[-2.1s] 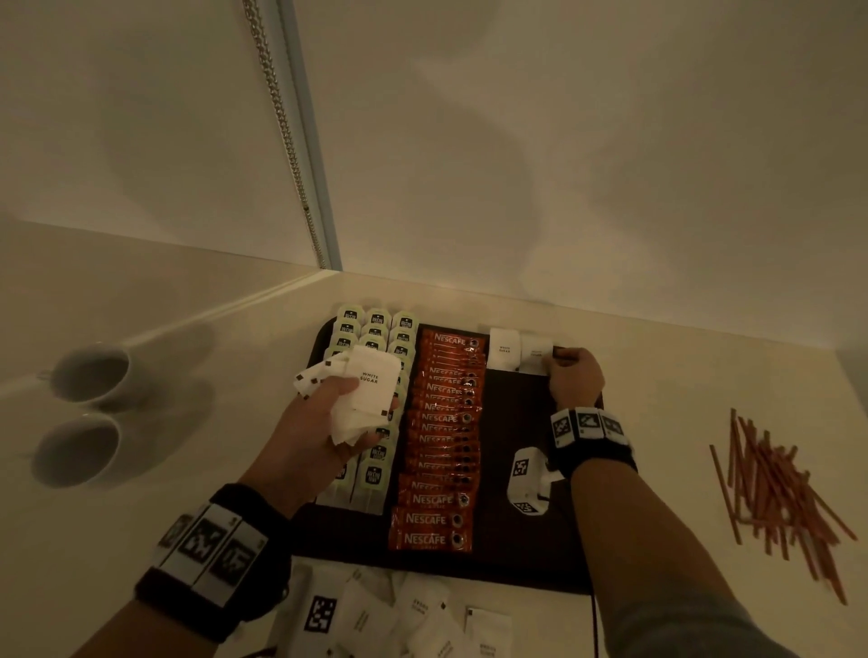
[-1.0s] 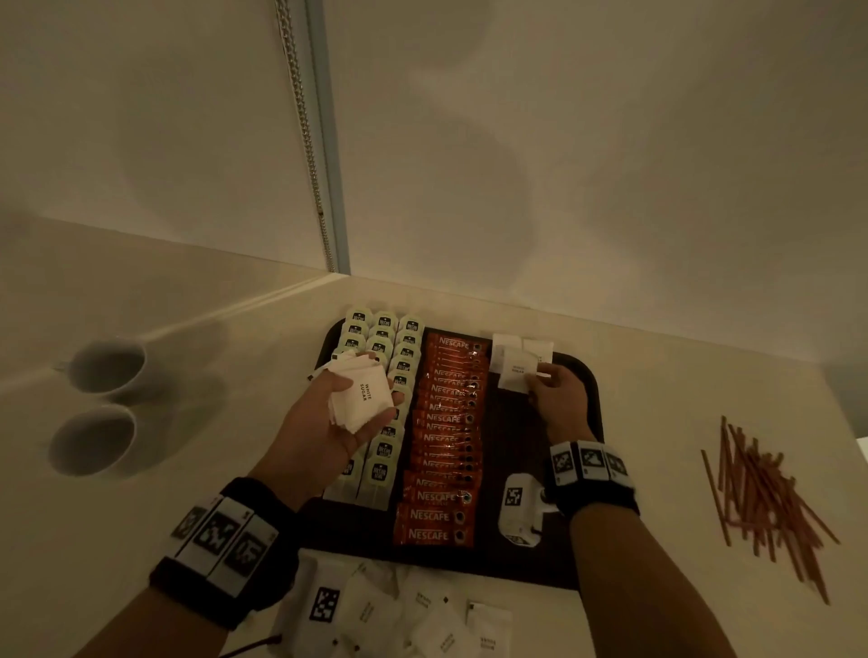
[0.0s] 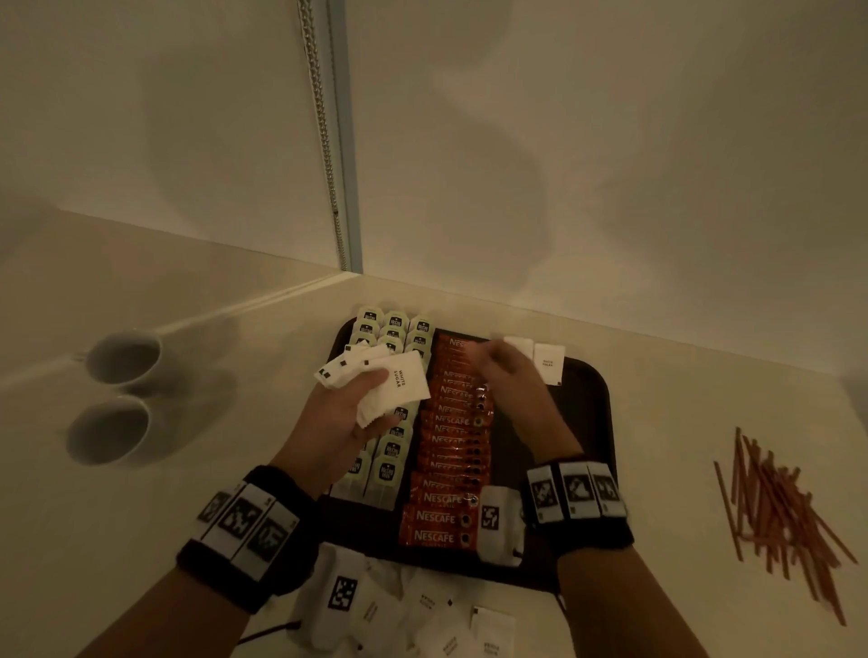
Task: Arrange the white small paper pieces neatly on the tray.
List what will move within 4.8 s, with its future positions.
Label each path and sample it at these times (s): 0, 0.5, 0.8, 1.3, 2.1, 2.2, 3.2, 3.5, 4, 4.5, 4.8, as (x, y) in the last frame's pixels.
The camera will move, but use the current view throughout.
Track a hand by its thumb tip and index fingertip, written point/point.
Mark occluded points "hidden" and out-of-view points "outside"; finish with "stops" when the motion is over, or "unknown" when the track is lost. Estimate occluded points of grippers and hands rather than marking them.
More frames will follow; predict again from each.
white sugar packet: (401, 379) (428, 387) (436, 380) (557, 381) (552, 372) stops
white sugar packet: hidden hidden hidden (386, 380) (403, 380) (415, 385) (507, 382) (521, 381) stops
white sugar packet: hidden hidden hidden hidden hidden hidden hidden hidden (372, 381) (417, 394) (422, 402)
left hand: (383, 369)/(381, 349) (417, 388)/(408, 361) (408, 382)/(403, 362) (375, 373)/(383, 353) (385, 375)/(382, 353) (398, 381)/(395, 355) (358, 375)/(381, 360) (359, 378)/(379, 362) (360, 376)/(373, 363) (399, 388)/(399, 369) (400, 382)/(397, 367)
right hand: (467, 345)/(466, 359) (430, 374)/(442, 352) (452, 389)/(452, 375) (572, 387)/(576, 381) (493, 339)/(494, 337) (430, 354)/(428, 347) (520, 396)/(518, 389) (533, 392)/(537, 386) (529, 381)/(536, 380) (425, 369)/(417, 362) (428, 404)/(437, 373)

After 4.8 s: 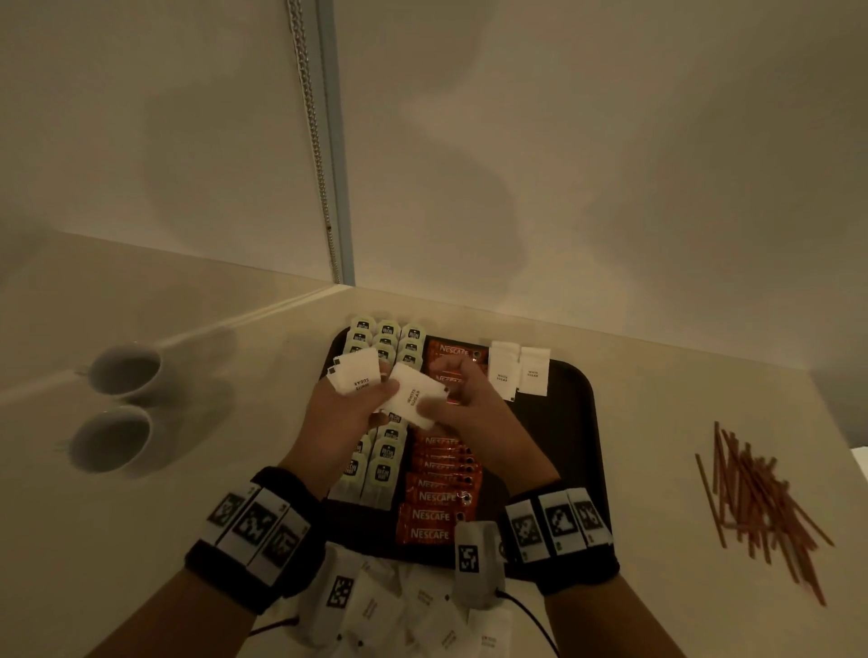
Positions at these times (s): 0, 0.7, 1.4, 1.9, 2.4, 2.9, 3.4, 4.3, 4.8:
bunch of white sugar packets: (355, 372) (359, 388) (369, 386) (362, 377) (353, 367) (358, 389) (363, 388) (348, 365) (369, 390)
white sugar packet: (414, 396) (537, 387) (530, 380) stops
white sugar packet: hidden (363, 387) (375, 384) (410, 372) (409, 402) (509, 394) (500, 388) stops
white sugar packet: hidden hidden hidden hidden hidden (358, 389) (364, 388) (406, 372) (483, 396)
left hand: (393, 382)/(389, 368) (346, 374)/(375, 366) (358, 372)/(373, 366) (406, 386)/(396, 367) (387, 371)/(382, 362) (347, 373)/(367, 363) (349, 376)/(370, 363) (384, 374)/(380, 359) (361, 378)/(375, 371)
right hand: (420, 402)/(428, 373) (549, 396)/(547, 394) (540, 381)/(552, 385) (420, 362)/(415, 357) (426, 395)/(422, 386) (523, 398)/(529, 390) (514, 388)/(523, 385) (404, 394)/(400, 381) (498, 405)/(490, 398)

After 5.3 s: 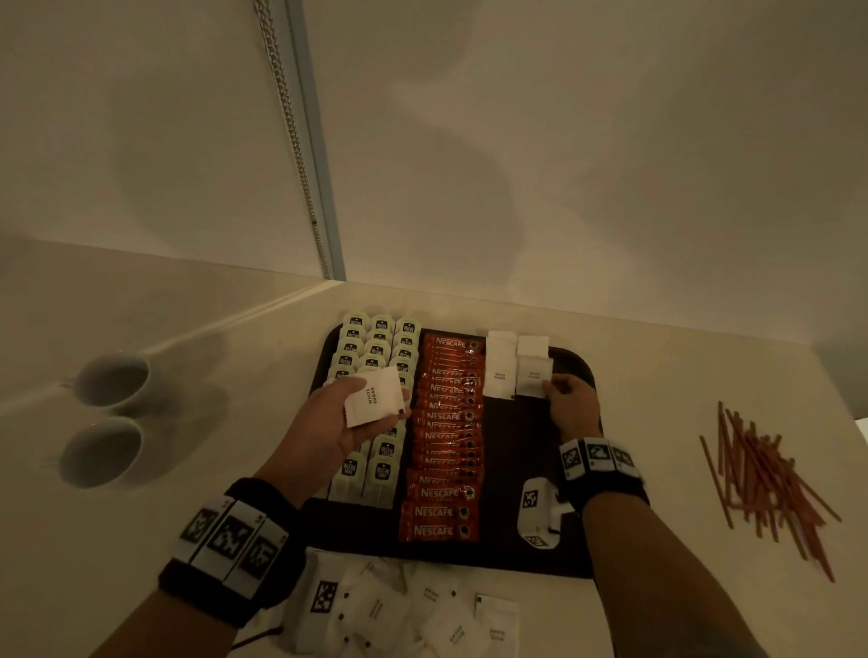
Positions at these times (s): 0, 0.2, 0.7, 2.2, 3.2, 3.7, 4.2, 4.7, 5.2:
white sugar packet: hidden hidden (396, 390) (501, 387) stops
bunch of white sugar packets: hidden hidden hidden (479, 622) (446, 601) (479, 582) (460, 631) (469, 638) (541, 637)
left hand: (363, 376)/(381, 372) (355, 374)/(378, 371) (398, 396)/(397, 374) (184, 554)/(206, 551) outside outside outside/(114, 657) outside/(105, 656) (201, 556)/(226, 555)
right hand: (548, 382)/(550, 380) (547, 382)/(550, 383) (427, 378)/(422, 381) (507, 382)/(514, 391) (438, 625)/(458, 580) (473, 593)/(480, 575) outside/(465, 611) (456, 657)/(468, 619) (534, 654)/(525, 618)

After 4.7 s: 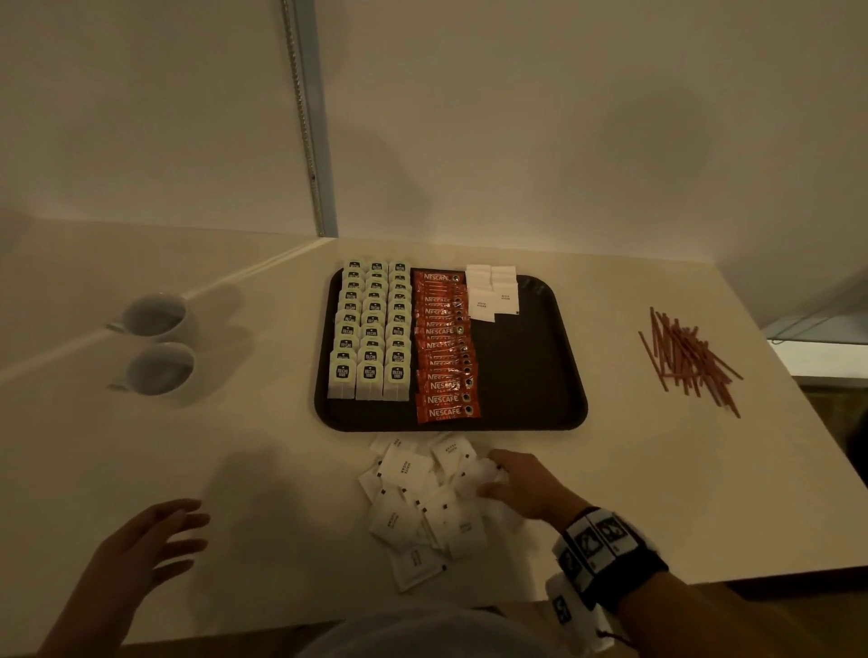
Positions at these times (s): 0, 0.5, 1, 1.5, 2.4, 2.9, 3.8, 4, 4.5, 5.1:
bunch of white sugar packets: (481, 486) (536, 457) (505, 331) (456, 281) (413, 288) (421, 283) (398, 300) (396, 299) (393, 287) (414, 309)
white sugar packet: hidden hidden hidden hidden (473, 267) (469, 270) (508, 304) (507, 302) (513, 276) (513, 276)
white sugar packet: hidden hidden hidden hidden hidden hidden (414, 292) (412, 289) (428, 273) (449, 265)
left hand: (178, 515)/(202, 509) (278, 410)/(297, 409) (505, 364)/(498, 328) (448, 243)/(462, 249) (430, 268)/(436, 262) (451, 269)/(447, 259) (396, 281)/(423, 277) (398, 282)/(416, 277) (409, 267)/(411, 262) (436, 285)/(435, 280)
right hand: (475, 489)/(479, 469) (534, 456)/(523, 441) (507, 325)/(490, 314) (455, 252)/(468, 242) (475, 272)/(478, 263) (473, 281)/(469, 277) (521, 306)/(525, 303) (518, 306)/(526, 302) (430, 287)/(434, 279) (454, 257)/(452, 236)

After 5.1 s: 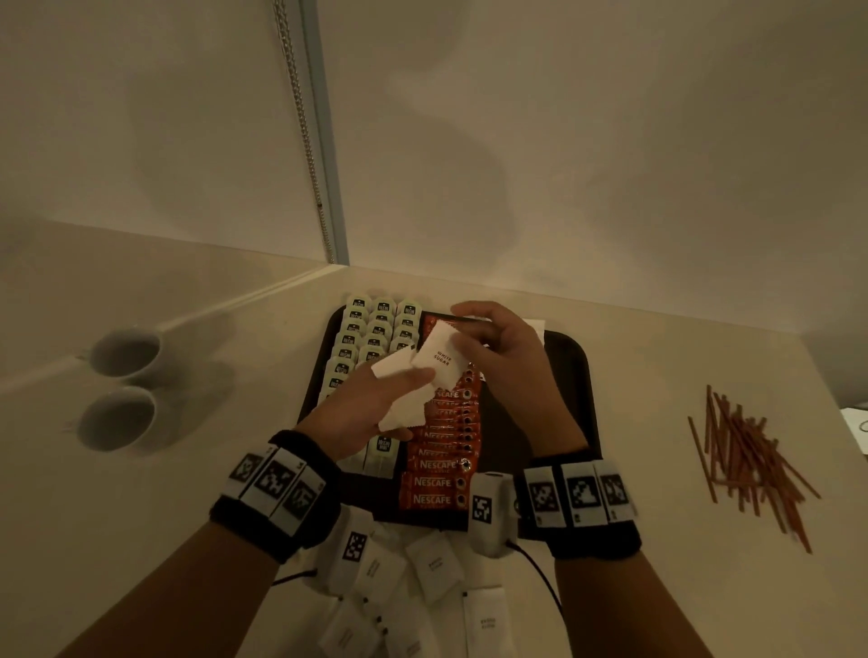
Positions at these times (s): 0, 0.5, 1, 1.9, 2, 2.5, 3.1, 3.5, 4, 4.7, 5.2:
bunch of white sugar packets: (403, 388) (386, 383) (379, 379) (380, 371) (378, 376) (390, 387) (382, 375) (381, 369) (373, 363) (378, 366) (373, 372)
white sugar packet: (443, 355) (510, 363) (500, 373) (499, 369) (499, 369) (499, 369) (499, 369) (499, 369) hidden hidden hidden
white sugar packet: hidden hidden (391, 371) (419, 359) (429, 353) (446, 375) (532, 378) stops
white sugar packet: hidden hidden hidden hidden hidden hidden hidden (389, 366) (411, 348) (427, 362) (510, 388)
left hand: (430, 366)/(432, 357) (385, 368)/(399, 350) (379, 364)/(382, 351) (399, 363)/(400, 346) (403, 363)/(405, 349) (398, 370)/(406, 359) (379, 365)/(390, 352) (378, 356)/(384, 346) (399, 347)/(402, 345) (398, 365)/(399, 355) (372, 363)/(379, 353)
right hand: (456, 336)/(455, 311) (525, 358)/(531, 351) (514, 377)/(521, 370) (421, 374)/(424, 353) (435, 364)/(436, 345) (460, 368)/(459, 360) (546, 379)/(555, 368) (534, 365)/(548, 359) (427, 360)/(427, 356) (438, 376)/(445, 363) (520, 397)/(528, 387)

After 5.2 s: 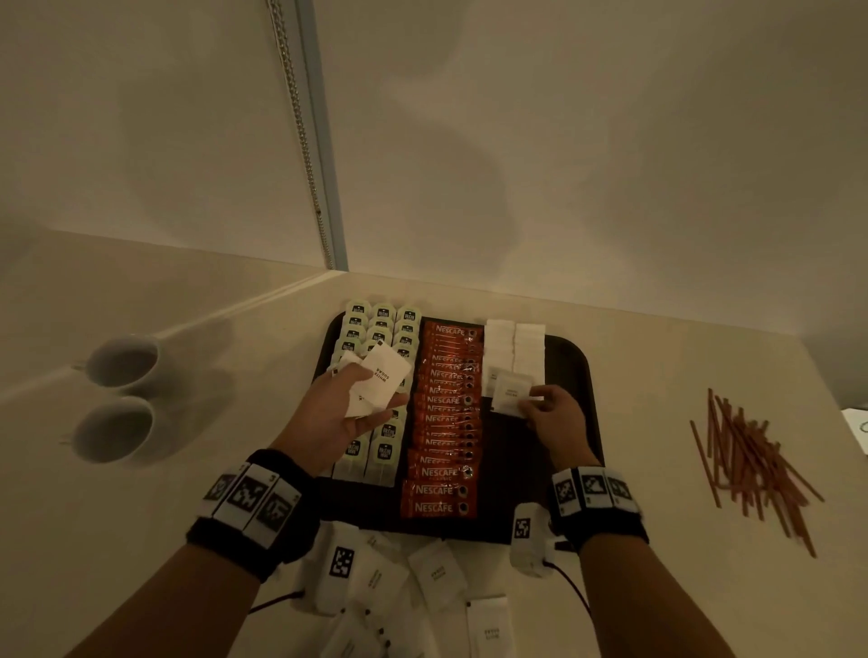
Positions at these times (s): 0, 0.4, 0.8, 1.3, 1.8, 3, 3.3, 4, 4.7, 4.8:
white sugar packet: (384, 373) (382, 375) (399, 374) (411, 366) (526, 389) (534, 392) (534, 392) hidden hidden hidden
white sugar packet: hidden hidden hidden hidden (374, 382) (410, 373) (428, 380) (523, 393) (498, 395) (497, 395)
left hand: (373, 370)/(379, 360) (366, 372)/(373, 361) (381, 368)/(389, 360) (394, 366)/(392, 357) (372, 364)/(394, 360) (397, 356)/(406, 355) (409, 380)/(409, 370) (377, 369)/(385, 358) (378, 365)/(385, 362) (373, 363)/(382, 365)
right hand: (521, 402)/(529, 392) (509, 394)/(518, 389) (468, 354)/(468, 355) (427, 378)/(431, 373) (534, 395)/(532, 389) (434, 362)/(432, 361) (440, 359)/(434, 349) (534, 394)/(537, 384) (511, 394)/(520, 393) (510, 394)/(520, 395)

